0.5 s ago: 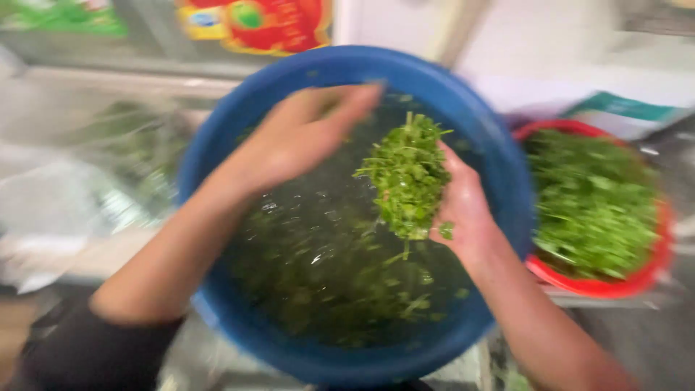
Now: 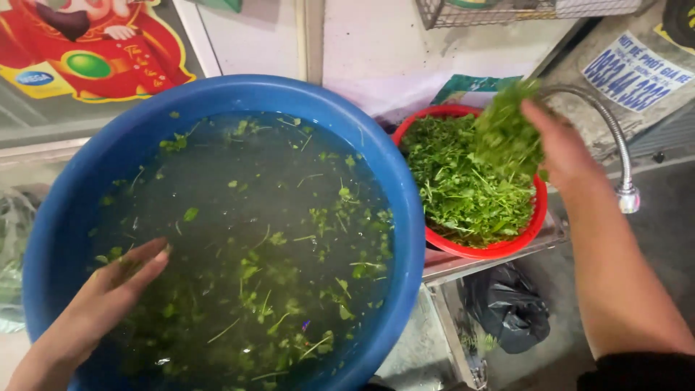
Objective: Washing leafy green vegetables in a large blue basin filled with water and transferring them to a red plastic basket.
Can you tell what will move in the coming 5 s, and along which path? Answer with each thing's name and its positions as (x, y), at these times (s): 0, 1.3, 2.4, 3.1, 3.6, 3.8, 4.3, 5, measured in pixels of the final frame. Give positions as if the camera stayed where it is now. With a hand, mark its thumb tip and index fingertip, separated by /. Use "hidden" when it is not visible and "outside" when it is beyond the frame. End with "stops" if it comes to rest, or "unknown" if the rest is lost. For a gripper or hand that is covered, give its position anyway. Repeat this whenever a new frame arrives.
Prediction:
handful of leafy greens: (508, 131) (453, 135) hidden hidden hidden hidden hidden hidden
left hand: (166, 253)/(168, 242) (170, 277)/(171, 265) (149, 282)/(149, 260) (209, 292)/(202, 286) (106, 257)/(107, 244) (96, 258)/(94, 234) (127, 243)/(129, 238) (158, 297)/(161, 291)
right hand: (516, 102)/(543, 112) (465, 142)/(461, 120) unknown

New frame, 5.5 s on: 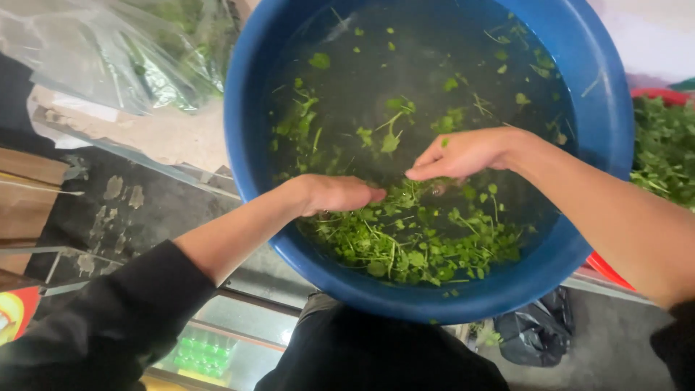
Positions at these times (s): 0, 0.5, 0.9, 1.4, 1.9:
handful of leafy greens: (407, 226) (428, 247) (402, 246) (418, 184) outside
left hand: (385, 190)/(373, 192) (406, 223)/(390, 214) (373, 255)/(356, 241) (423, 188)/(430, 118) (423, 132)/(410, 114)
right hand: (406, 173)/(411, 179) (449, 214)/(463, 220) (412, 211)/(425, 225) (422, 150)/(401, 154) outside

